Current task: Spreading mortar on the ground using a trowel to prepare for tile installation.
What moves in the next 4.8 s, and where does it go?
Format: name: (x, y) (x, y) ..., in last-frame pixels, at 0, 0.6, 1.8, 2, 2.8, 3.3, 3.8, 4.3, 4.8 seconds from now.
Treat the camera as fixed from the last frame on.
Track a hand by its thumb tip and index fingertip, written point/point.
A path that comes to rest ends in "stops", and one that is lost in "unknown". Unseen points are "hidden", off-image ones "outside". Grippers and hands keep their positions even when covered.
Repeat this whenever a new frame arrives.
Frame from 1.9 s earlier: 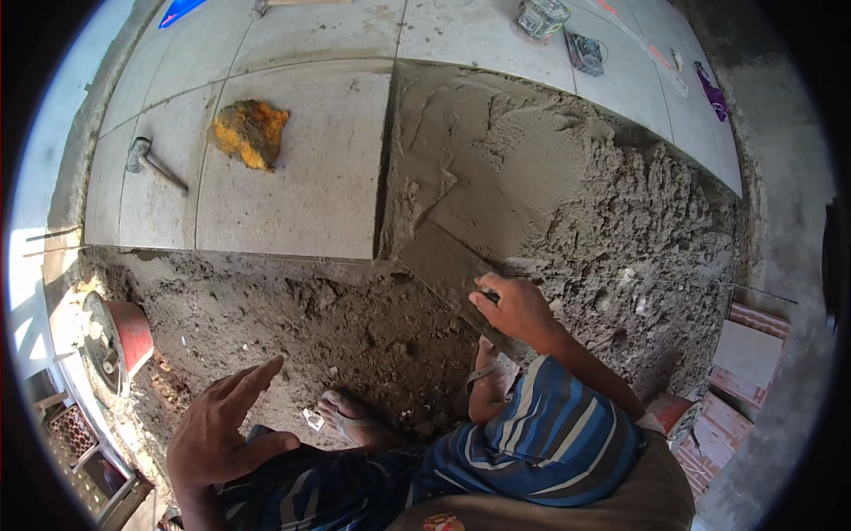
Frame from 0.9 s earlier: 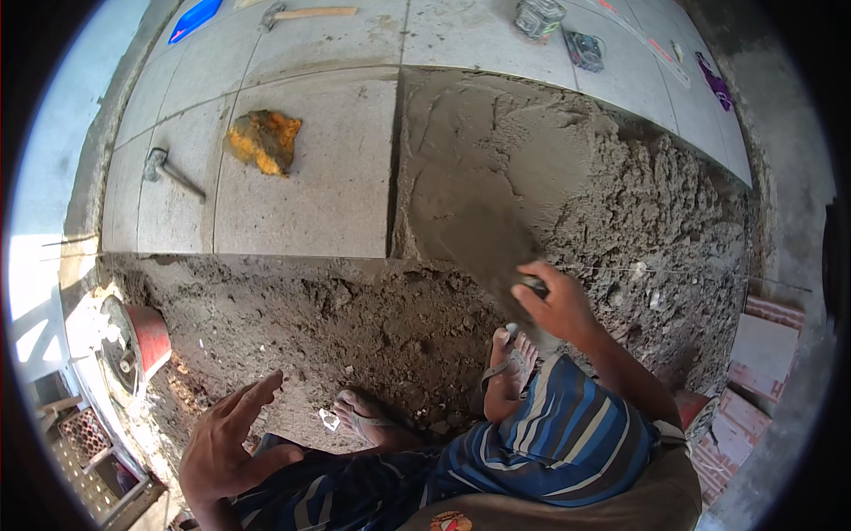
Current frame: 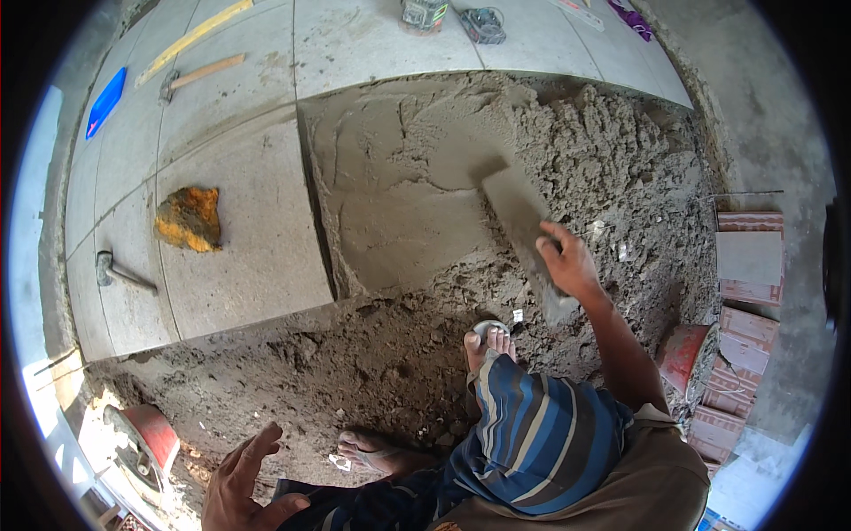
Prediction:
rectangular mortar trowel: (529, 239) (516, 255) (423, 225) (413, 260) (467, 204) (414, 265) (397, 255) (501, 225) (370, 252)
left hand: (307, 502)/(269, 428) (300, 489)/(264, 427) (318, 503)/(274, 429) (317, 504)/(268, 426) (317, 520)/(268, 443) (321, 519)/(276, 440) (307, 513)/(270, 441) (317, 525)/(274, 452) (322, 515)/(277, 439)
right hand: (541, 238)/(546, 219) (523, 273)/(526, 257) (432, 230)/(435, 211) (416, 279)/(414, 255) (470, 220)/(480, 199) (420, 279)/(413, 266) (390, 273)/(391, 275) (495, 232)/(487, 239) (360, 254)/(352, 260)

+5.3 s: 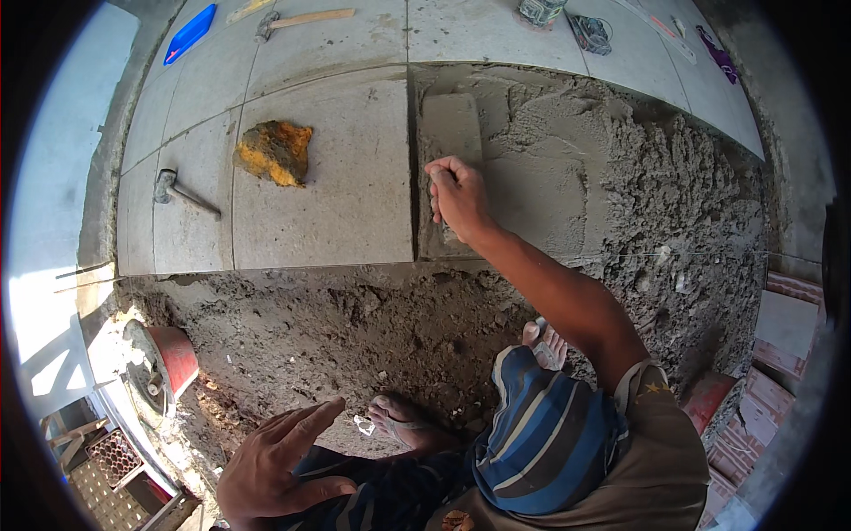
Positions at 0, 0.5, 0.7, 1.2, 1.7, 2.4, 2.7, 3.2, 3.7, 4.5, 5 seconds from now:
rectangular mortar trowel: (452, 170) (540, 187) (585, 195) (625, 174) (629, 168) (609, 288) (690, 248) (655, 240) (665, 258) (608, 292) (566, 253)
left hand: (358, 494)/(337, 404) (346, 462)/(328, 382) (352, 452)/(331, 375) (344, 459)/(322, 386) (344, 443)/(324, 371) (337, 449)/(321, 377) (326, 438)/(316, 371) (330, 420)/(319, 351) (328, 438)/(315, 369) (336, 453)/(310, 378) (344, 442)/(324, 364)
right hand: (434, 168)/(426, 172) (532, 187)/(522, 190) (585, 193)/(575, 197) (634, 171)/(641, 160) (628, 166)/(632, 164) (622, 295)/(627, 286) (695, 248)/(703, 248) (652, 226)/(661, 226) (671, 259)/(673, 258) (614, 301)/(618, 294) (573, 263)/(579, 254)

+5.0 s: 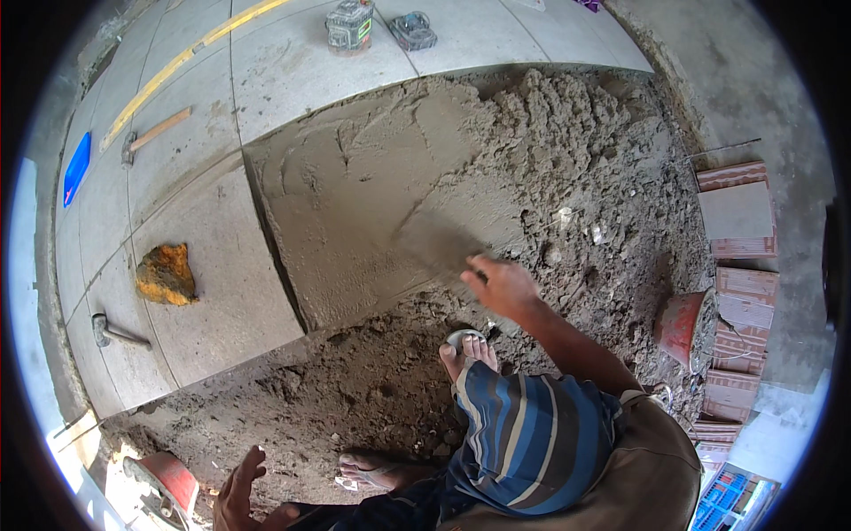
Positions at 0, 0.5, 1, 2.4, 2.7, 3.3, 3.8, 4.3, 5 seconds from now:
rectangular mortar trowel: (460, 262) (478, 215) (547, 241) (554, 202) (549, 204) (436, 268) (454, 258) (506, 220) (412, 257)
right hand: (469, 270)/(475, 257) (482, 215)/(488, 212) (552, 239)/(561, 233) (561, 206)/(568, 195) (555, 197)/(563, 191) (444, 283)/(450, 268) (458, 261)/(467, 249) (505, 218)/(515, 209) (419, 275)/(425, 260)

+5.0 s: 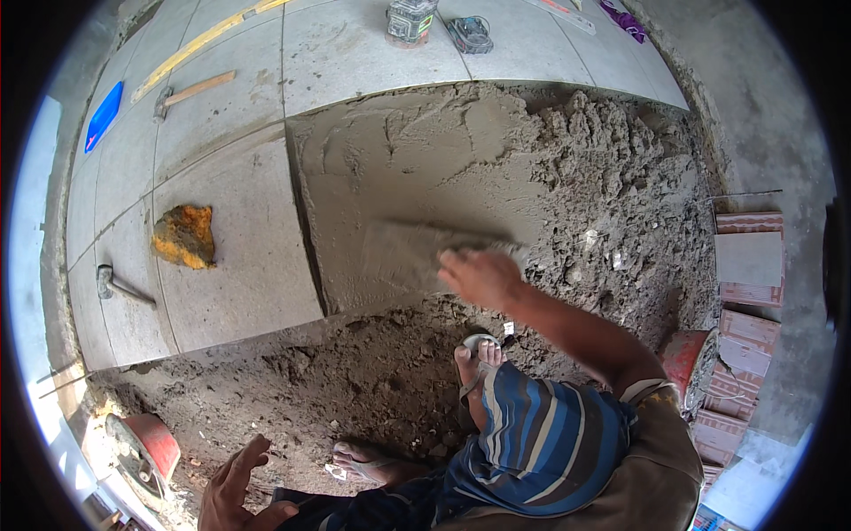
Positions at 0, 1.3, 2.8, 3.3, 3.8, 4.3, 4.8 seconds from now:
rectangular mortar trowel: (439, 256) (495, 151) (466, 148) (380, 165) (456, 151) (371, 172) (389, 188)
left hand: (292, 502)/(259, 441) (285, 484)/(258, 423) (283, 490)/(252, 428) (287, 504)/(260, 442) (287, 517)/(259, 454) (293, 514)/(262, 453) (304, 519)/(264, 456)
right hand: (444, 274)/(451, 261) (490, 136)/(499, 150) (464, 134)/(470, 146) (378, 154)/(388, 169) (448, 139)/(456, 152) (358, 162)/(371, 168) (392, 190)/(396, 178)

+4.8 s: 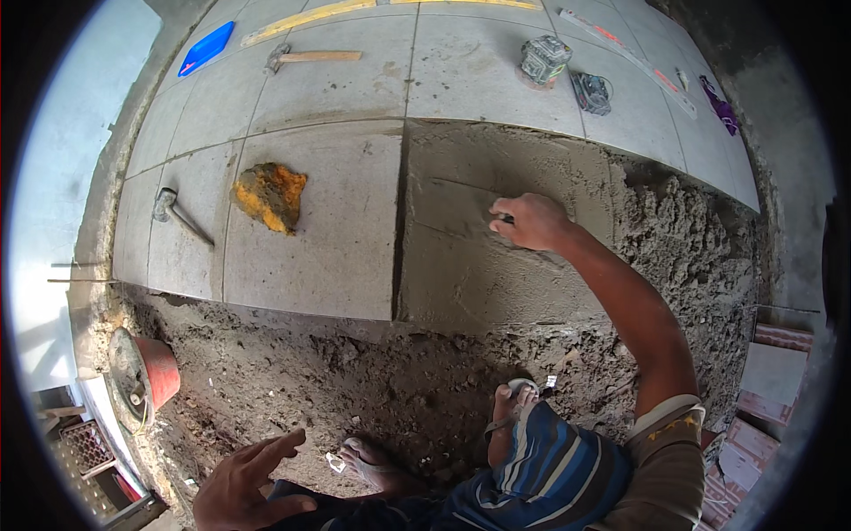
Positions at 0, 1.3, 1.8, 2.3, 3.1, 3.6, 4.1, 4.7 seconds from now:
rectangular mortar trowel: (492, 219) (552, 205) (442, 176) (445, 176) (500, 225) (476, 182) (570, 208) (477, 146)
left hand: (314, 504)/(296, 434) (319, 509)/(304, 433) (305, 526)/(300, 459) outside/(298, 488) outside/(349, 502) (398, 511)/(413, 439) (467, 491)/(443, 407) (456, 504)/(414, 434)
right hand: (496, 223)/(501, 212) (550, 212)/(558, 185) (420, 160)/(419, 160) (419, 154)/(418, 160) (494, 211)/(507, 195) (483, 186)/(489, 176) (573, 209)/(579, 204) (474, 137)/(482, 131)

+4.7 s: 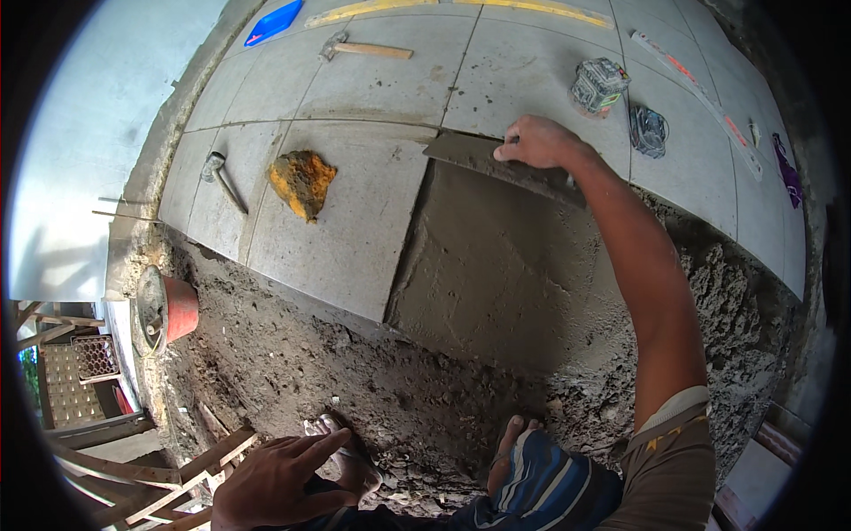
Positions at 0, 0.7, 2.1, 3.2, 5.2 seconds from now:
rectangular mortar trowel: (503, 165) (689, 222) (540, 211) (506, 223) (558, 255)
left hand: (355, 504)/(344, 432) (365, 468)/(343, 394) (322, 518)/(322, 446) (329, 527)/(329, 455) (332, 527)/(340, 462)
right hand: (499, 155)/(512, 148) (690, 214)/(700, 217) (526, 215)/(541, 197) (502, 239)/(514, 225) (560, 246)/(550, 247)

